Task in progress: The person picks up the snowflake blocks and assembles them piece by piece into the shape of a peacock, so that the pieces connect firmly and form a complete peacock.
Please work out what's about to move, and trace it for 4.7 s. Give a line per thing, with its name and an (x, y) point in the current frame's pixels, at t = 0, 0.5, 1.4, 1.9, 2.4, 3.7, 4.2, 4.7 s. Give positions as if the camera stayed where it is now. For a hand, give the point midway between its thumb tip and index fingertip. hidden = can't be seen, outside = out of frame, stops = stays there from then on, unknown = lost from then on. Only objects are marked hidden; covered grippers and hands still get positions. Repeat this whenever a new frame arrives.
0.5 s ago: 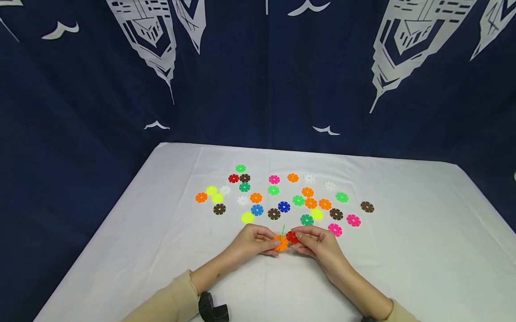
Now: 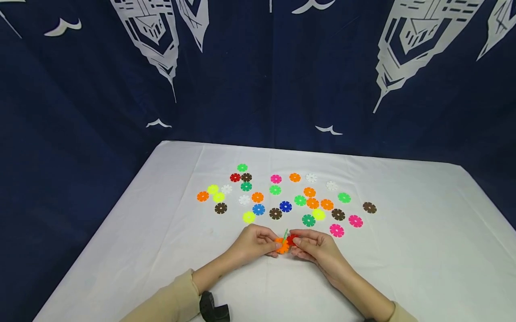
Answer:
orange snowflake block: (283, 246) (283, 249) (282, 244) (281, 243) (285, 244) (280, 233) (283, 239) (283, 242)
light green snowflake block: (285, 235) (287, 238) (286, 236) (286, 240) (287, 234) (274, 222) (278, 227) (279, 229)
red snowflake block: (292, 241) (292, 244) (294, 241) (293, 246) (295, 237) (282, 220) (287, 227) (288, 231)
pink snowflake block: (336, 230) (336, 230) (336, 230) (336, 230) (336, 230) (320, 229) (298, 234) (295, 238)
left hand: (286, 246) (287, 248) (286, 244) (286, 245) (289, 245) (285, 235) (287, 239) (287, 241)
right hand: (297, 238) (295, 241) (295, 240) (293, 247) (295, 236) (327, 233) (308, 236) (303, 241)

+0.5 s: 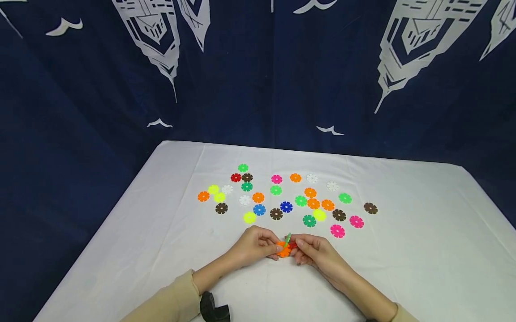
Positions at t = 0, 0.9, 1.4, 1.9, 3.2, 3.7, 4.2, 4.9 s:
orange snowflake block: (284, 250) (283, 245) (281, 244) (285, 244) (281, 234) (284, 240) (284, 242) (278, 235)
light green snowflake block: (288, 239) (286, 237) (287, 241) (288, 235) (274, 222) (279, 227) (280, 229) (274, 223)
red snowflake block: (293, 244) (295, 241) (293, 246) (296, 238) (282, 220) (288, 227) (289, 231) (281, 222)
pink snowflake block: (338, 231) (338, 231) (338, 231) (338, 231) (320, 230) (298, 235) (295, 238) (288, 229)
left hand: (288, 249) (286, 245) (286, 246) (290, 245) (285, 235) (288, 239) (288, 242) (283, 236)
right hand: (296, 241) (296, 241) (293, 247) (295, 237) (328, 233) (309, 237) (304, 241) (317, 222)

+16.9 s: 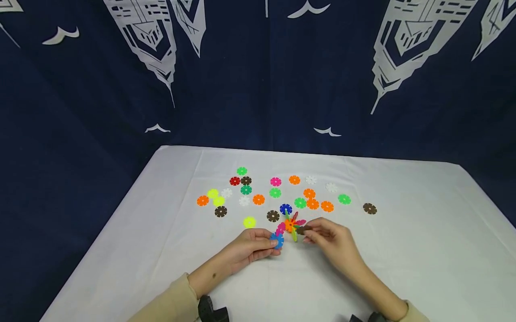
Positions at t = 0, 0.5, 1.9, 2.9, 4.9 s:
pink snowflake block: (280, 230) (282, 235) (270, 234) stops
light blue snowflake block: (277, 241) (278, 245) (265, 249) stops
brown snowflake block: (302, 230) (290, 240) (274, 243) stops
yellow snowflake block: (249, 222) (249, 222) (250, 223) (275, 239) (272, 233)
orange snowflake block: (327, 206) (327, 206) (328, 206) (292, 227) (276, 223)
left hand: (283, 242) (283, 246) (256, 222) (282, 243) (279, 239)
right hand: (313, 230) (294, 244) (332, 206) (302, 227) (369, 201)

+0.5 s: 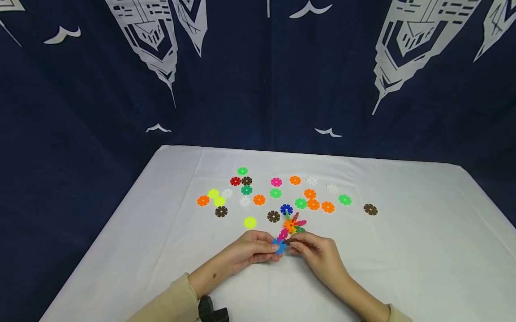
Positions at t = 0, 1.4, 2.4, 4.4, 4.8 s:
pink snowflake block: (283, 235) (271, 235) stops
light blue snowflake block: (279, 246) (266, 250) stops
brown snowflake block: (290, 241) (275, 243) (275, 243) (275, 243) hidden
yellow snowflake block: (250, 223) (250, 223) (276, 240) (272, 234) (275, 234)
orange snowflake block: (327, 207) (329, 207) (293, 227) (276, 224) (277, 221)
left hand: (283, 247) (257, 223) (283, 243) (280, 239) (281, 236)
right hand: (295, 245) (333, 207) (303, 228) (370, 202) (366, 205)

